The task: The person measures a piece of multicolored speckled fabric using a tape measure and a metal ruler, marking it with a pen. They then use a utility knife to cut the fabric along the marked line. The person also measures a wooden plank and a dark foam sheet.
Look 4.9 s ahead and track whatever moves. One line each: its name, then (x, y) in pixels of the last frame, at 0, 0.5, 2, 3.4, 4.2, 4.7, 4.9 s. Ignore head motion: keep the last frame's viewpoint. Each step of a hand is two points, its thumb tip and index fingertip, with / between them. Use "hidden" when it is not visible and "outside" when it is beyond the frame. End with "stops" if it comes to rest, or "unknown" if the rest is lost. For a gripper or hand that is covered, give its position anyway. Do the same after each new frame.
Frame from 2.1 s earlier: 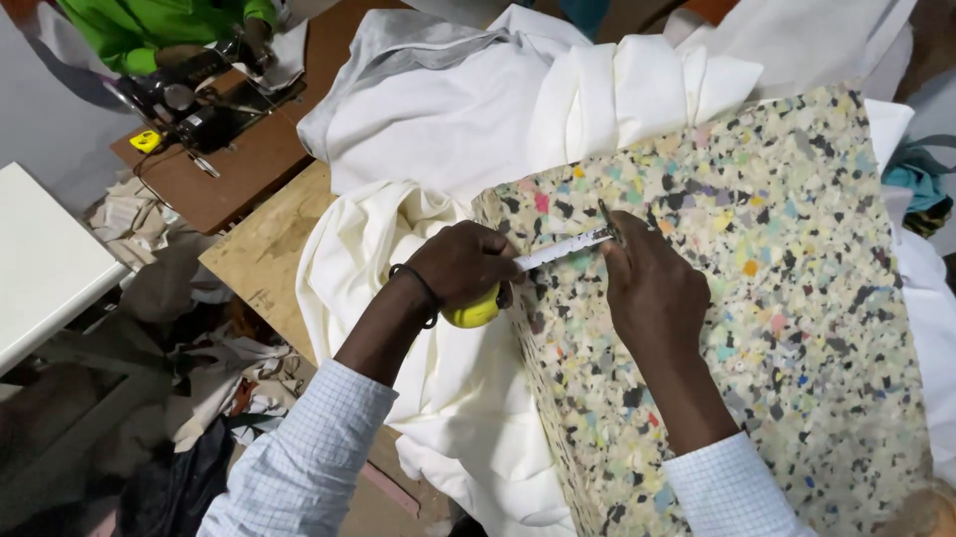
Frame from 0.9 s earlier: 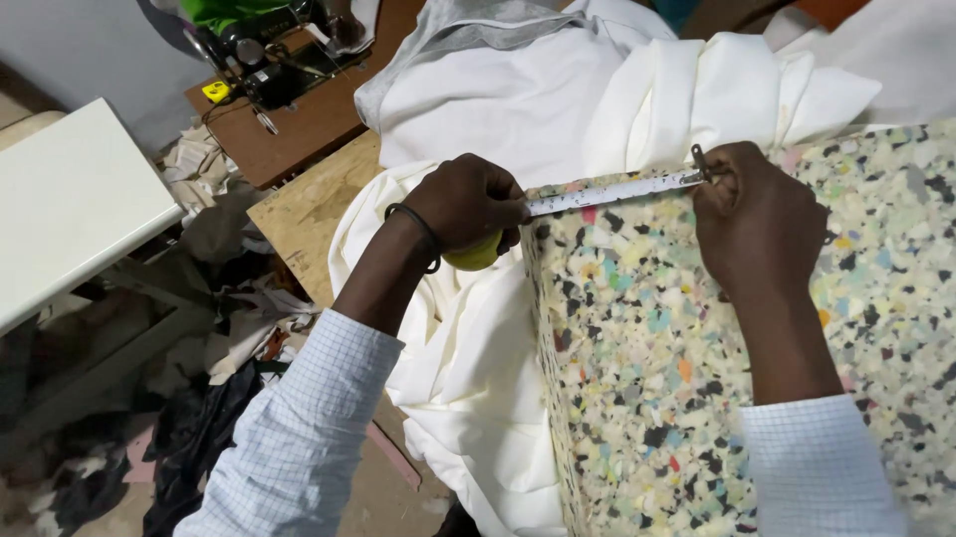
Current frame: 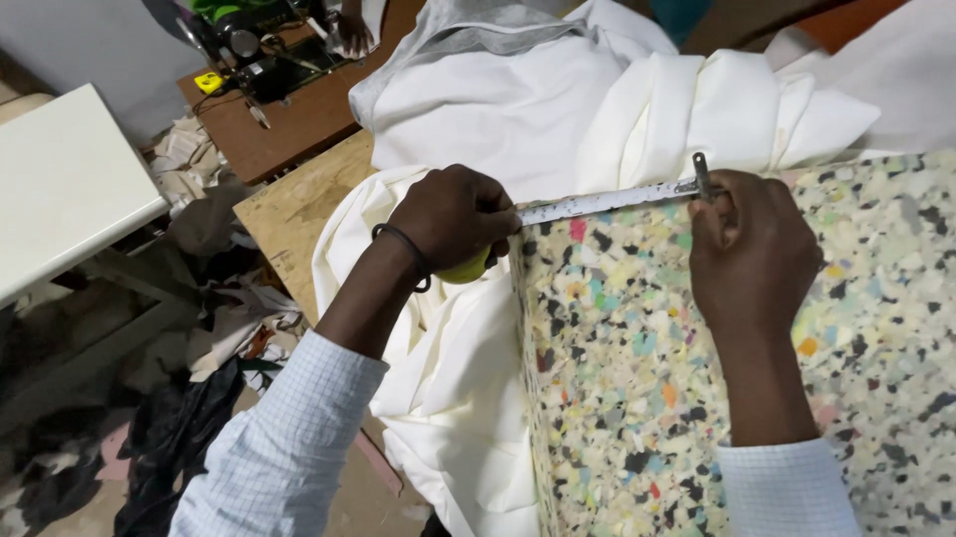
long thin metal blade: (702, 179) (708, 169) (800, 266) (723, 205) (719, 207) (704, 175) (711, 200)
right hand: (706, 207)/(716, 185) (723, 197)/(720, 186) (800, 304)/(783, 305) (747, 323)/(751, 260) (743, 318)/(744, 254) (730, 282)/(725, 213) (740, 314)/(734, 248)

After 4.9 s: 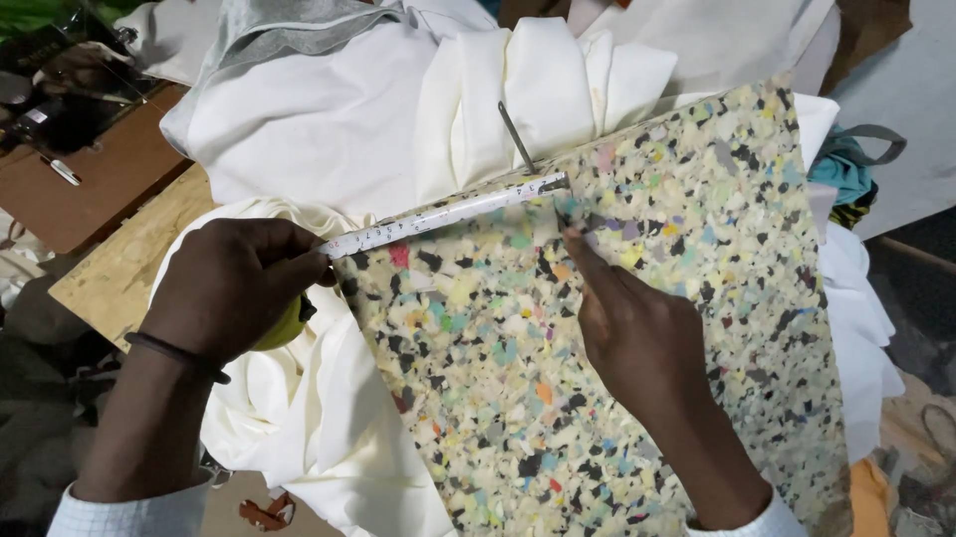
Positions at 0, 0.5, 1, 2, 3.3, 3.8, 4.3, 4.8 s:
yellow tape measure: (281, 325) (279, 330) (280, 329) (362, 505) outside stops
long thin metal blade: (544, 186) (545, 195) (543, 195) (714, 463) outside outside outside outside
left hand: (324, 265)/(328, 277) (325, 265)/(330, 279) (323, 266)/(327, 282) (403, 439)/(401, 447) outside outside stops
right hand: (598, 295)/(574, 234) (592, 295)/(575, 235) (592, 296)/(572, 237) outside/(735, 528) outside outside outside outside

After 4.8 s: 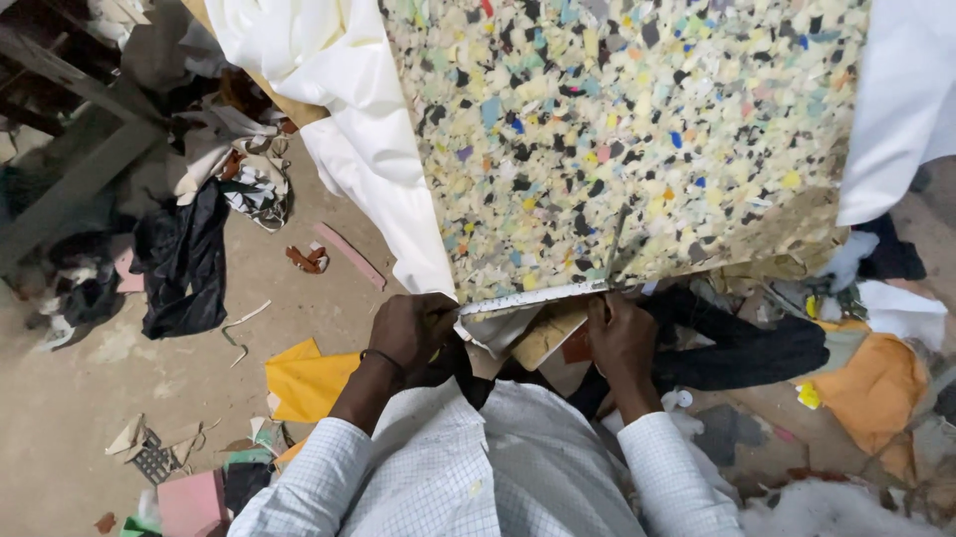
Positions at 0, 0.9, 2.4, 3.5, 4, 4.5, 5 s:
yellow tape measure: (436, 328) (438, 323) (392, 248) outside outside outside outside
long thin metal blade: (612, 260) (601, 284) (563, 135) (609, 52) (618, 37) (625, 24) (617, 23)
left hand: (454, 314)/(456, 304) (456, 309)/(456, 304) (440, 222)/(440, 230) outside outside outside outside
right hand: (604, 303)/(596, 312) (601, 318)/(596, 328) (604, 174)/(591, 164) (587, 97)/(573, 128) unknown

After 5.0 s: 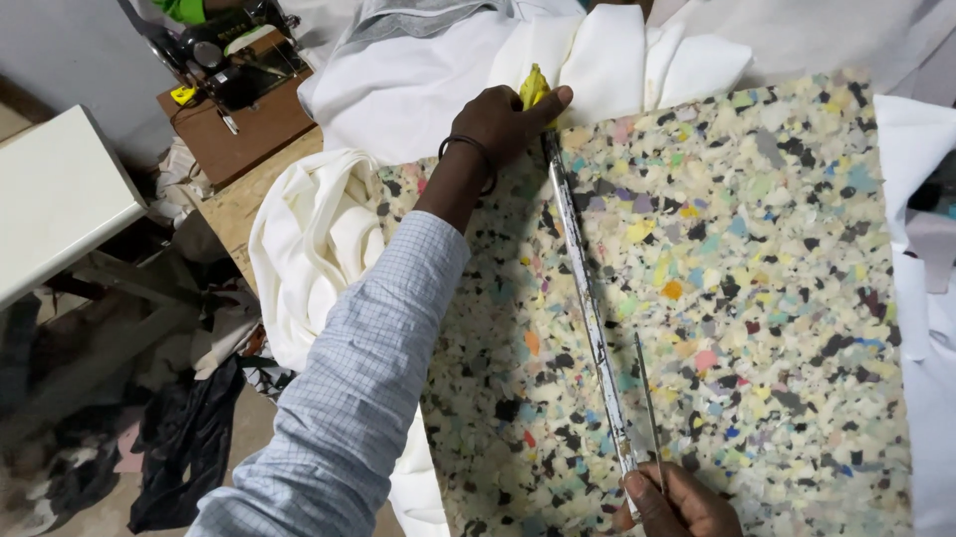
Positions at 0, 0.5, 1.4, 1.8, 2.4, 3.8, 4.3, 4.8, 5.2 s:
yellow tape measure: (536, 94) (588, 302) (601, 483) (597, 465) (600, 455) (603, 408) stops
long thin metal blade: (651, 418) outside outside outside outside (621, 324) (610, 292) (633, 527) outside
left hand: (570, 92)/(518, 131) (617, 244)/(564, 166) outside outside outside/(594, 512) outside/(612, 433) outside/(609, 425) outside/(605, 423) outside/(608, 422)
right hand: (631, 471)/(617, 487) outside outside outside outside (608, 305)/(611, 239) (587, 269)/(577, 217) outside/(638, 532) outside

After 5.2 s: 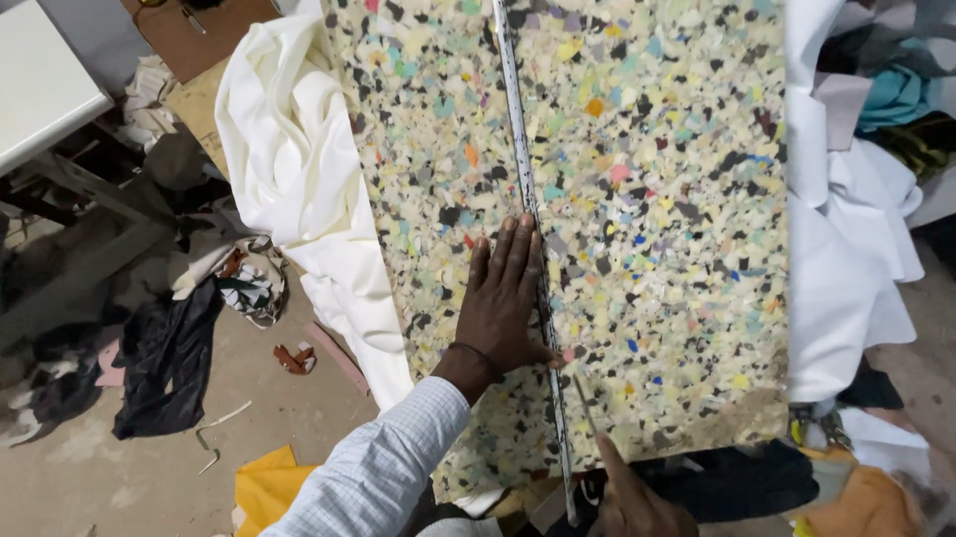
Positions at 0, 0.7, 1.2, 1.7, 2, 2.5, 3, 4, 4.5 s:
yellow tape measure: (517, 127) (517, 127) (517, 127) (517, 127) (517, 127) (517, 127) (517, 127) outside (514, 209)
long thin metal blade: (593, 425) (561, 160) (587, 475) (560, 390) (588, 420) (579, 454) (596, 444) (567, 331) (549, 261)
left hand: (567, 363)/(540, 234) (551, 369)/(540, 235) (564, 360)/(538, 231) (557, 346)/(536, 234) (556, 360)/(536, 234) (560, 359)/(539, 234) (557, 362)/(538, 232) outside (523, 196)/(535, 182)
right hand: (598, 481)/(598, 429) (535, 128)/(524, 75) (609, 524)/(590, 484) (568, 440)/(568, 393) (590, 473)/(594, 426) (592, 511)/(584, 460) (599, 485)/(613, 441) unknown

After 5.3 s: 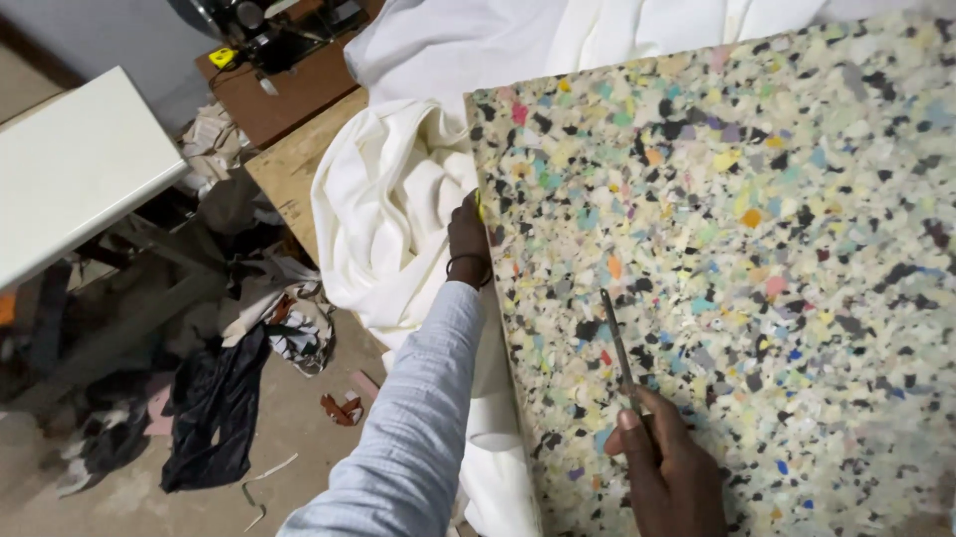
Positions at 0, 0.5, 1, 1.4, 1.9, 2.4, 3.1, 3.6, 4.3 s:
long thin metal blade: (623, 365) (718, 277) (679, 145) (652, 160) (659, 182) (683, 233) (674, 280) (684, 320) (700, 346)
left hand: (476, 216)/(473, 188) (508, 170)/(449, 138) (634, 171)/(590, 116) (628, 168)/(588, 111) (627, 173)/(585, 112) (653, 147)/(626, 57) (671, 128)/(603, 87) (671, 122)/(603, 89) (679, 255)/(676, 201)
right hand: (628, 402)/(620, 393) (708, 268)/(726, 217) (679, 205)/(680, 145) (653, 225)/(655, 160) (662, 252)/(657, 187) (694, 293)/(691, 235) (679, 343)/(683, 285) (690, 388)/(693, 331) (715, 410)/(709, 352)

